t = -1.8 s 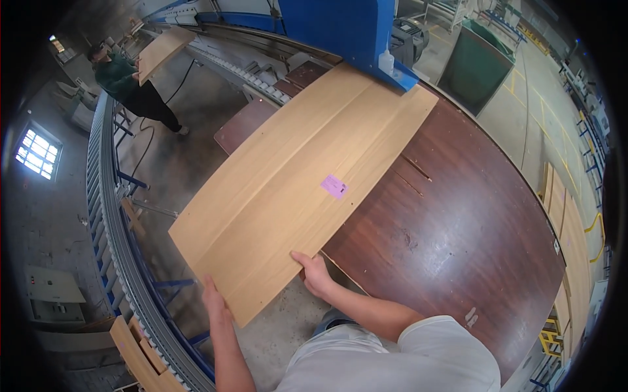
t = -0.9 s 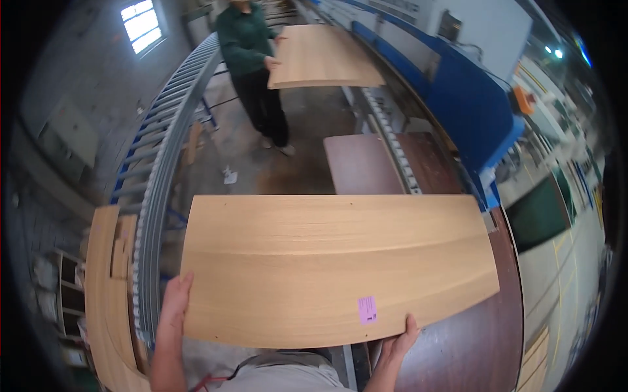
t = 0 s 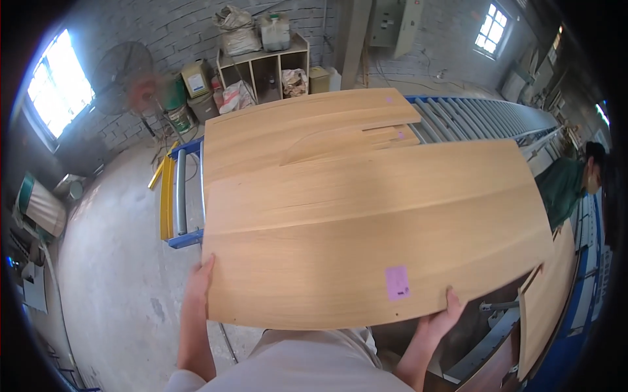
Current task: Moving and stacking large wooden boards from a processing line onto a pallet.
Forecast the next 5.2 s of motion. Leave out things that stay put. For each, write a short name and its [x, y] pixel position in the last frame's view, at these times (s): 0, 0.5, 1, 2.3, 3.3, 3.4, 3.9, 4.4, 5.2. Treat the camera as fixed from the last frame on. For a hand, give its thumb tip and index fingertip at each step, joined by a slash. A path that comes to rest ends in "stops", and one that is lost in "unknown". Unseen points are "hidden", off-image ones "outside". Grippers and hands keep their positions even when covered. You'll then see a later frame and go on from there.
light wooden board with purple label: [368, 230] [298, 157] [302, 121] [253, 138] hidden hidden hidden hidden hidden
bundle of long wooden boards with purple label: [548, 294] [548, 294] [548, 294] [548, 294] [548, 294] [548, 294] [548, 294] outside outside
left hand: [213, 256]/[215, 262] [182, 223]/[184, 232] [203, 151]/[204, 164] [257, 215]/[240, 208] [285, 319]/[288, 322] [324, 345]/[328, 345] [415, 371]/[411, 365] [446, 390]/[436, 391] [447, 388]/[438, 388]
right hand: [452, 292]/[465, 274] [358, 175]/[369, 168] [335, 131]/[342, 130] [269, 157]/[264, 145] unknown

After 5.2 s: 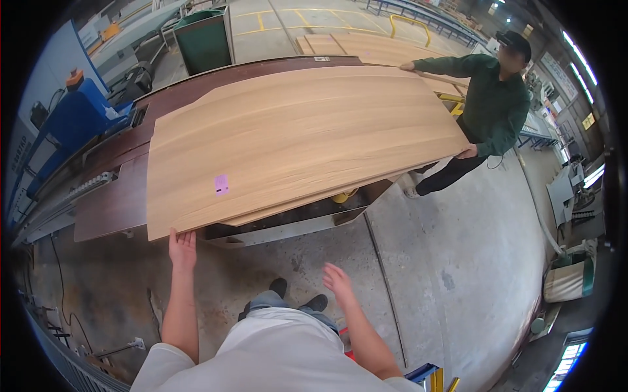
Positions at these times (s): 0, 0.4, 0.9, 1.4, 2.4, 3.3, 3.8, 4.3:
bundle of long wooden boards with purple label: [309, 137] [299, 134] [313, 152] [346, 157] [409, 170] [466, 163] [481, 147] [489, 130]
left hand: [171, 228]/[181, 226] [195, 230]/[210, 229] [138, 195]/[141, 204] [180, 187]/[187, 192] [336, 222]/[344, 220] [462, 187]/[460, 190] [478, 148]/[477, 155] [482, 121]/[480, 126]
right hand: [328, 269]/[326, 265] [270, 212]/[268, 214] [282, 210]/[278, 207] [332, 213]/[329, 212] [427, 254]/[420, 248] [496, 222]/[490, 216] [507, 185]/[501, 183] [505, 152]/[501, 151]

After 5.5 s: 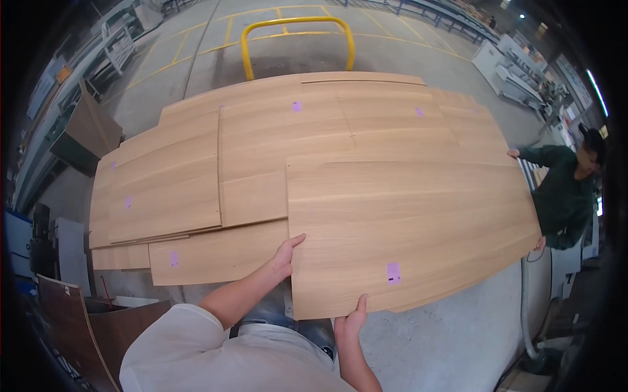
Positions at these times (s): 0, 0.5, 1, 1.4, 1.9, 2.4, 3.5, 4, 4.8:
bundle of long wooden boards with purple label: [417, 223] [391, 174] [383, 156] [375, 147] [368, 153] [363, 151] [340, 143] [336, 147] [345, 153]
left hand: [304, 233]/[316, 239] [283, 179]/[294, 188] [275, 163]/[285, 170] [266, 159]/[275, 167] [227, 203]/[216, 185] [224, 202]/[218, 186] stops
right hand: [366, 296]/[360, 286] [339, 239]/[335, 234] [329, 209]/[332, 209] [326, 199]/[327, 198] [326, 208]/[321, 206] [319, 200]/[313, 199] [294, 198]/[288, 200] [287, 200]/[282, 202] [299, 244]/[299, 248]

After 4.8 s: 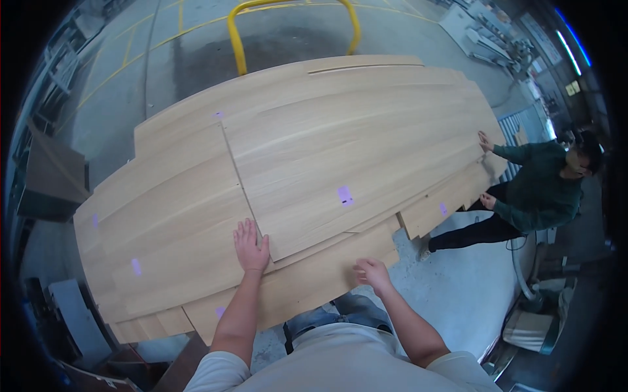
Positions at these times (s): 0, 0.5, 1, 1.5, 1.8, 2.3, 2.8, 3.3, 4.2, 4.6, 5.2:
left hand: [266, 238]/[252, 221] [259, 232]/[248, 218] [292, 303]/[292, 288] [329, 270]/[327, 250] [314, 217]/[301, 202] [310, 209]/[297, 193] [316, 212]/[298, 192] [317, 211]/[298, 192] [313, 210]/[300, 192] [327, 222]/[312, 204] [342, 223]/[332, 206]
right hand: [360, 264]/[357, 266] [376, 328]/[374, 327] [345, 357]/[342, 357] [391, 329]/[389, 327] [411, 278]/[411, 276] [371, 180]/[383, 163] [373, 180]/[383, 166] unknown

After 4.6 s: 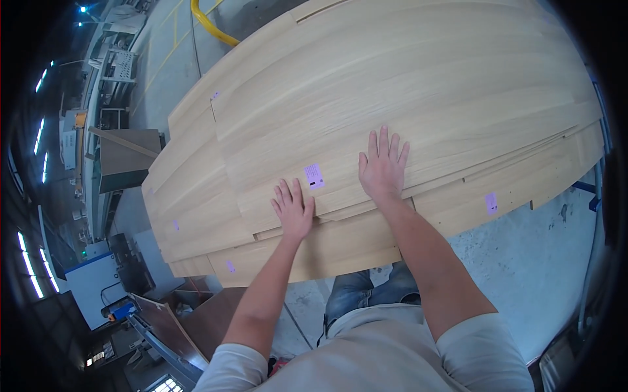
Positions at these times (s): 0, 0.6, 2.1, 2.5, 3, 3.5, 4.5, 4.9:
left hand: [310, 199]/[293, 179] [323, 204]/[313, 183] [332, 210]/[319, 181] [304, 202]/[289, 184] [251, 209]/[246, 211] [253, 211]/[248, 213] [336, 308]/[330, 300] [382, 346]/[381, 342]

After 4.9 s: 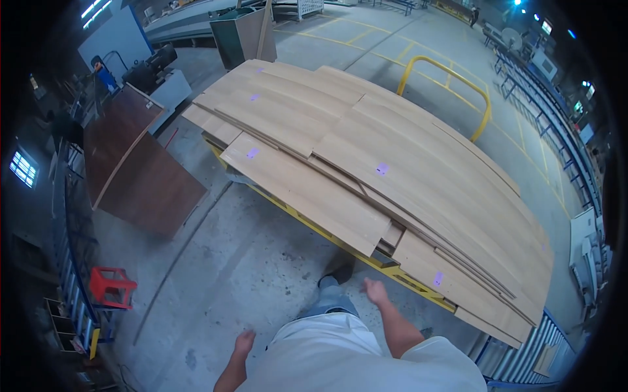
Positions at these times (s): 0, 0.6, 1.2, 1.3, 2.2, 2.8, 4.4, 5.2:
left hand: [254, 334]/[253, 333] [258, 350]/[259, 348] [239, 322]/[238, 320] [233, 301]/[233, 301] [224, 270]/[225, 271] [230, 277]/[230, 279] [148, 314]/[152, 315] [91, 276]/[93, 277]
right hand: [366, 280]/[362, 286] [344, 287]/[346, 285] [347, 193]/[342, 196] [349, 180]/[343, 186] [344, 175]/[332, 183] [343, 181]/[336, 182] [161, 233]/[165, 238] [121, 216]/[122, 217]

